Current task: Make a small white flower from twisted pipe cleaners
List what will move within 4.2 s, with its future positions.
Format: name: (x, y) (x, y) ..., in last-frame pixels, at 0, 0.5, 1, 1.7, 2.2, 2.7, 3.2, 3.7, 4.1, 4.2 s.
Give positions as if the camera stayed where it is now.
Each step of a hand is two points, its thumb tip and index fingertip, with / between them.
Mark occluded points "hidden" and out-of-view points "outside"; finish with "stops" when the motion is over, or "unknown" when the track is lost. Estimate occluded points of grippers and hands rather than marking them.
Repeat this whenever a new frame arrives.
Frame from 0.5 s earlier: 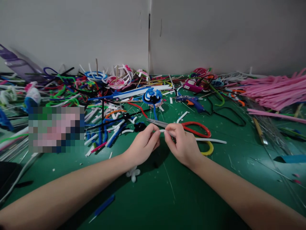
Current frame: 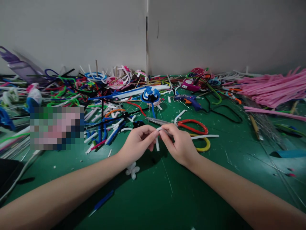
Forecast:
long white pipe cleaner: (193, 137) (188, 137) (189, 137) (187, 137) (187, 137) (186, 136) (186, 136) stops
left hand: (158, 132)/(158, 137) (155, 128)/(155, 133) (158, 130)/(157, 136) (153, 127)/(154, 128) (153, 127)/(156, 127) (156, 129)/(159, 137) (156, 128)/(161, 128) (159, 132)/(160, 133) (157, 129)/(162, 130) (157, 128)/(162, 130)
right hand: (161, 133)/(160, 130) (155, 142)/(155, 131) (161, 132)/(158, 129) (156, 138)/(154, 132) (158, 134)/(160, 140) (158, 140)/(159, 145) (160, 134)/(162, 144) (161, 134)/(162, 144) (159, 135)/(162, 141) (159, 135)/(160, 137)

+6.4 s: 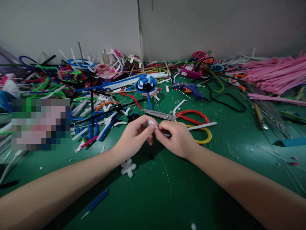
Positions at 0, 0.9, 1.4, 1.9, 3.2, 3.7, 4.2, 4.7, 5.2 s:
left hand: (156, 124)/(158, 128) (156, 125)/(157, 129) (155, 126)/(156, 130) (155, 126)/(156, 130) (153, 122)/(151, 133) (153, 122)/(152, 130) (153, 120)/(154, 126) (152, 123)/(155, 120) (154, 127)/(159, 124)
right hand: (154, 130)/(163, 137) (154, 132)/(164, 139) (155, 132)/(164, 138) (154, 133)/(161, 139) (155, 131)/(163, 139) (155, 131)/(162, 138) (157, 128)/(158, 133) (161, 125)/(167, 135) (161, 127)/(172, 137)

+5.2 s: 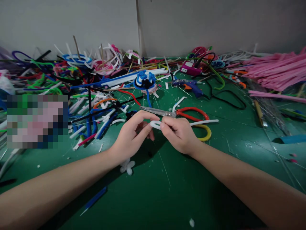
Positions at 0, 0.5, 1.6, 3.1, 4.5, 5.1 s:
left hand: (153, 124)/(158, 121) (155, 130)/(162, 125) (155, 131)/(158, 127) (154, 131)/(158, 128) (152, 129)/(158, 127) (153, 124)/(155, 124)
right hand: (160, 124)/(171, 134) (159, 126)/(161, 134) (155, 129)/(159, 137) (155, 130)/(160, 139) (158, 127)/(168, 137) (157, 123)/(157, 129)

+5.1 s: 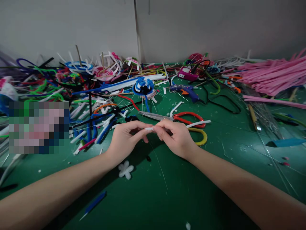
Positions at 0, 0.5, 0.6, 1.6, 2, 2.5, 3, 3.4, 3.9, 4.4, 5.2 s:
left hand: (151, 129)/(153, 130) (150, 126)/(153, 129) (151, 127)/(151, 129) (151, 130)/(151, 125) (151, 129)/(151, 133) (153, 132)/(151, 136) (152, 133)/(155, 134) (149, 133)/(156, 134) (148, 134)/(155, 136) (151, 134)/(155, 134) (154, 135)/(151, 139)
right hand: (154, 129)/(155, 134) (154, 127)/(153, 132) (154, 128)/(152, 129) (158, 128)/(156, 128) (156, 129)/(154, 130) (156, 135)/(154, 132) (157, 134)/(156, 135) (158, 132)/(157, 135) (157, 133)/(157, 137) (157, 132)/(158, 136) (155, 134)/(156, 138)

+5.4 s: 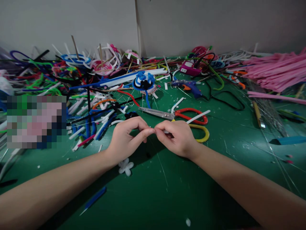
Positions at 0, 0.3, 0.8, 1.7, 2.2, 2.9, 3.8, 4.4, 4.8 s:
left hand: (153, 129)/(149, 136) (152, 128)/(149, 136) (151, 128)/(149, 129) (150, 128)/(145, 135) (150, 127)/(146, 134) (151, 127)/(146, 133) (151, 125)/(144, 136) (145, 120)/(150, 127) (150, 121)/(151, 127)
right hand: (155, 130)/(156, 134) (155, 131)/(154, 133) (153, 131)/(152, 132) (151, 134)/(150, 133) (150, 134)/(151, 133) (151, 134)/(151, 134) (151, 134)/(155, 138) (153, 130)/(152, 132) (154, 128)/(152, 130)

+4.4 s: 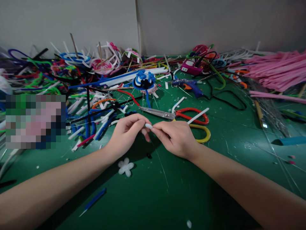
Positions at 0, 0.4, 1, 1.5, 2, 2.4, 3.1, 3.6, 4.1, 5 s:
long white pipe cleaner: (189, 123) (189, 123) (190, 122) (190, 120) (191, 120) (193, 122) (192, 121) (190, 121) (192, 109) (188, 111)
left hand: (146, 120)/(151, 127) (151, 121)/(151, 127) (150, 121)/(152, 127) (152, 122)/(154, 128) (155, 125)/(155, 124) (154, 124)/(153, 124) (152, 121)/(152, 122) (153, 124)/(153, 129) (154, 128)/(151, 133) (154, 136)/(148, 140)
right hand: (153, 130)/(153, 133) (155, 128)/(153, 131) (154, 131)/(154, 131) (154, 131)/(154, 135) (155, 127)/(153, 126) (158, 124)/(154, 124) (159, 121)/(156, 124) (157, 124)/(154, 127) (157, 122)/(155, 125) (154, 127)/(154, 128)

